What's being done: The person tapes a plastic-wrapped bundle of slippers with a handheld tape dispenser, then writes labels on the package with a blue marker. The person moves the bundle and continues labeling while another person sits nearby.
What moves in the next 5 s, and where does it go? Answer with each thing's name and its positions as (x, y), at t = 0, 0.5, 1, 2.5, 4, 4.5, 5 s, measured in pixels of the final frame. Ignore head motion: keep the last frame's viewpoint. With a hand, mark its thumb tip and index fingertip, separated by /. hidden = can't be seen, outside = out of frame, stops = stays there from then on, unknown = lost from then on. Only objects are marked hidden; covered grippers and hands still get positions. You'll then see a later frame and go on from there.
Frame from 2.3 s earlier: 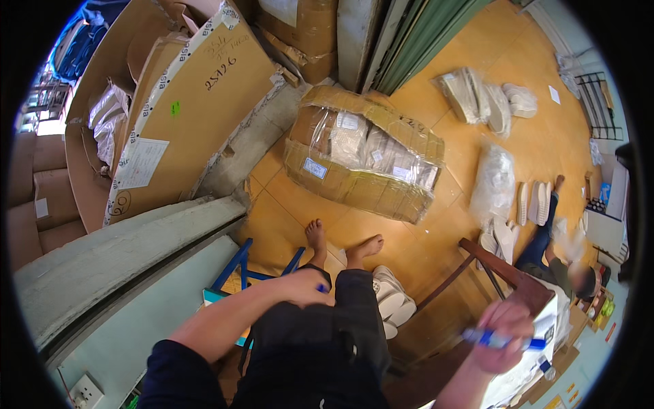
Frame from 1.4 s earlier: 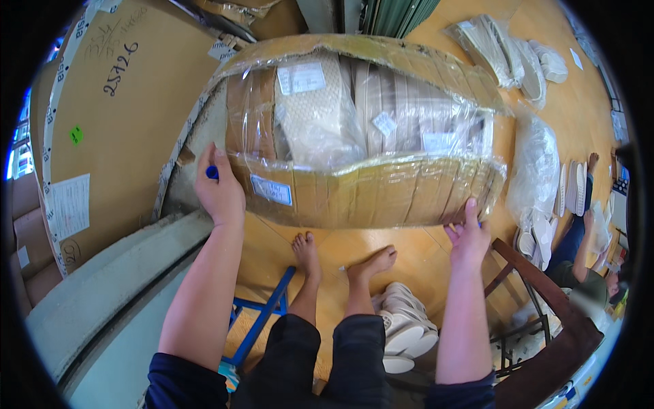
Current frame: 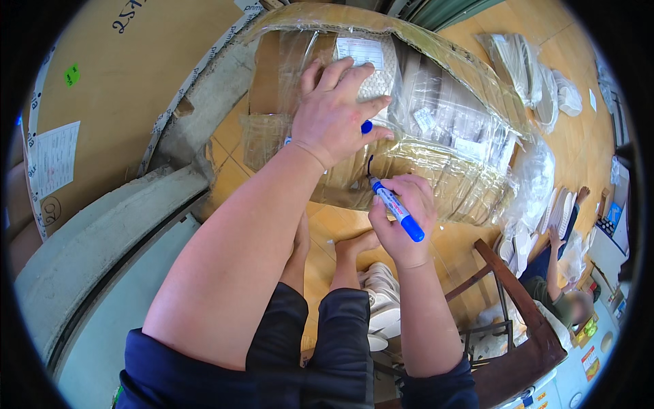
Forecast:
blue marker: (396, 209) (422, 202) (418, 209) (452, 208) (375, 236) (375, 229) (380, 229)
right hand: (380, 195)/(385, 179) (403, 191)/(413, 178) (405, 197)/(414, 181) (436, 196)/(446, 184) (360, 226)/(370, 209) (355, 218)/(368, 202) (360, 218)/(372, 204)

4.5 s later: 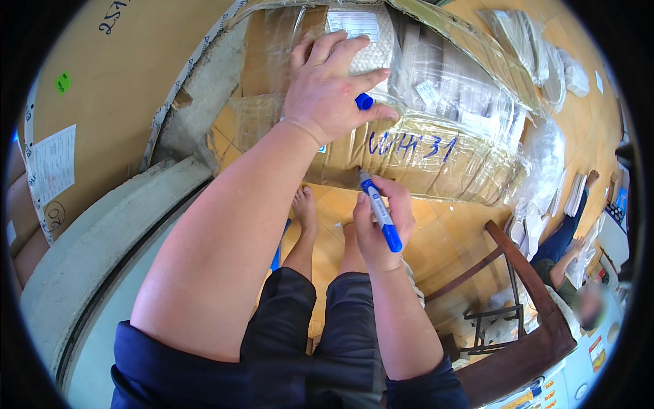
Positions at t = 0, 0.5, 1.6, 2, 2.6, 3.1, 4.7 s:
blue marker: (380, 211) (385, 211) (396, 212) (411, 211) (406, 206) (423, 213) (451, 215)
right hand: (359, 200)/(372, 182) (364, 199)/(376, 184) (377, 196)/(389, 182) (389, 196)/(402, 183) (390, 194)/(402, 180) (405, 197)/(417, 185) (436, 198)/(445, 190)

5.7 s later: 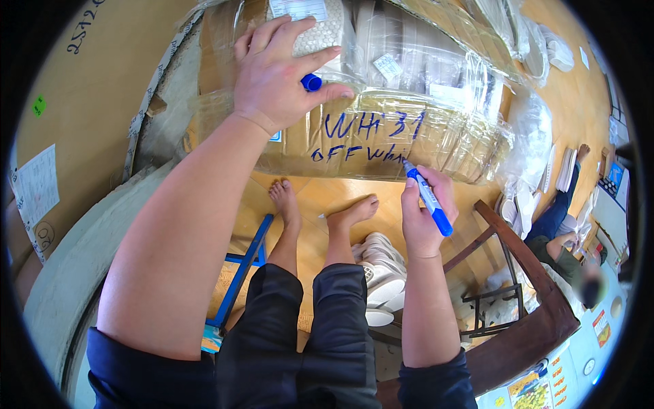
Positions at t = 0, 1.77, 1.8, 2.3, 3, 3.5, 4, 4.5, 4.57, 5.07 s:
blue marker: (428, 198) (443, 201) (447, 202) (454, 202) (454, 198) (461, 197) (471, 198) (476, 202) (478, 204) (485, 203)
right hand: (409, 182)/(419, 171) (427, 181)/(437, 174) (428, 183)/(438, 176) (439, 185)/(449, 177) (438, 180)/(446, 172) (448, 181)/(456, 175) (458, 179)/(467, 172) (465, 184)/(474, 178) (467, 185)/(476, 179) (472, 186)/(481, 181)

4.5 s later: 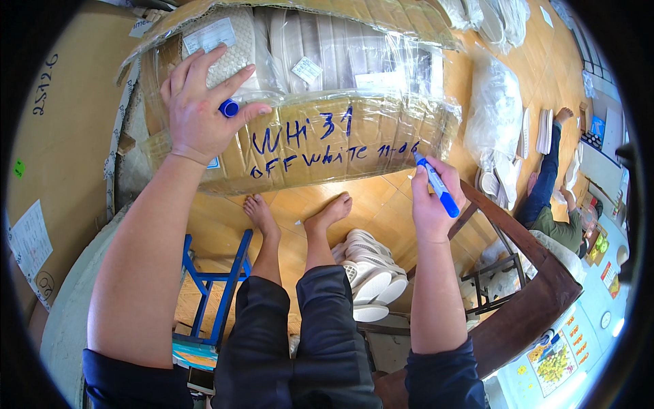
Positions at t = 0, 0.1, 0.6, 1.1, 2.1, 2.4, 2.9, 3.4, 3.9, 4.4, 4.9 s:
plastic-wrapped cardboard bundle of slippers: (299, 89) (299, 89) (300, 89) (301, 76) (293, 75) stops
blue marker: (436, 185) (439, 187) (447, 185) (324, 328) (486, 347) (473, 329) (478, 318) (478, 336) (463, 346) (453, 341) (372, 284)
blue marker cap: (229, 107) (229, 107) (228, 107) (207, 102) (365, 298) (297, 344) (184, 356) (169, 326) (161, 311) (206, 333) (183, 251)
left hand: (265, 109)/(250, 71) (262, 108)/(250, 70) (261, 107)/(249, 67) (223, 97)/(219, 71) (373, 314)/(349, 285) (327, 359)/(265, 341) (213, 364)/(184, 362) (183, 328)/(180, 331) (175, 317)/(171, 317) (220, 338)/(211, 336) (199, 248)/(182, 239)
right hand: (421, 169)/(430, 161) (423, 169)/(432, 162) (430, 169)/(439, 163) (319, 322)/(326, 313) (492, 346)/(501, 335) (473, 332)/(469, 320) (473, 311)/(464, 318) (461, 343)/(461, 331) (449, 346)/(454, 335) (436, 341)/(445, 326) (355, 285)/(356, 269)

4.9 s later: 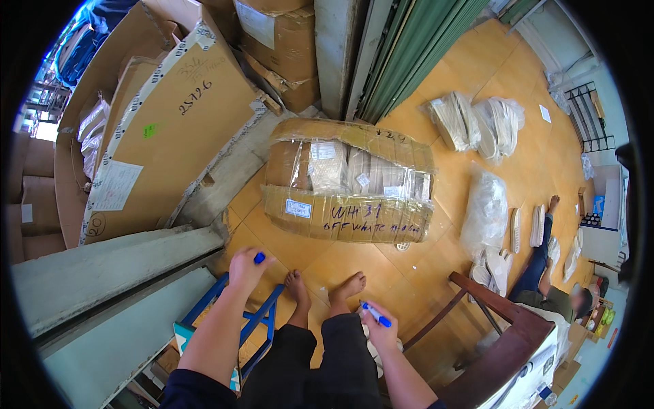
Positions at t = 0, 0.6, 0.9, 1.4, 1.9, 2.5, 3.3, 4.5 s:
plastic-wrapped cardboard bundle of slippers: (349, 181) (349, 181) (349, 181) (349, 182) (330, 204) (320, 210) (312, 212) (306, 220)
blue marker: (376, 314) (433, 267) (444, 252) (434, 233) (335, 318) (388, 229) (355, 298) (291, 278)
blue marker cap: (260, 258) (268, 197) (264, 194) (277, 206) (254, 168) (240, 191) (241, 213) (268, 238)
left hand: (273, 259)/(260, 251) (283, 194)/(268, 179) (282, 190)/(262, 181) (290, 204)/(274, 188) (261, 175)/(261, 155) (249, 185)/(252, 190) (260, 210)/(256, 204) (282, 239)/(273, 245)
right hand: (365, 313)/(367, 303) (425, 261)/(431, 251) (432, 242)/(448, 232) (424, 220)/(430, 222) (330, 316)/(348, 307) (371, 224)/(386, 222) (341, 297)/(344, 287) (292, 285)/(280, 270)

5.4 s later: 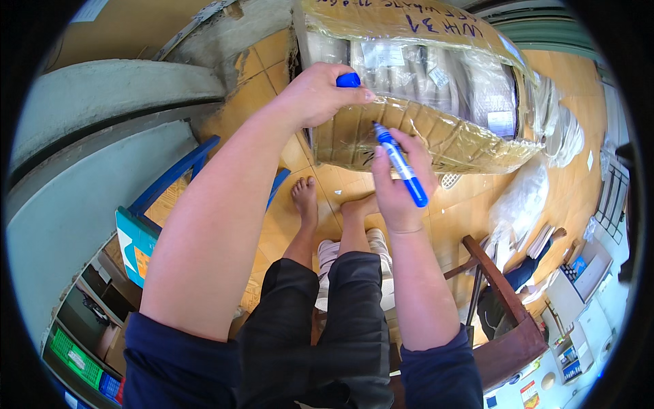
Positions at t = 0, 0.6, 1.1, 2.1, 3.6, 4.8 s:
blue marker: (401, 166) (383, 174) (412, 177) (434, 167) (466, 175) (449, 159)
right hand: (379, 152)/(393, 135) (369, 157)/(377, 142) (396, 160)/(407, 145) (420, 155)/(432, 144) (449, 158)/(462, 149) (432, 141)/(445, 129)

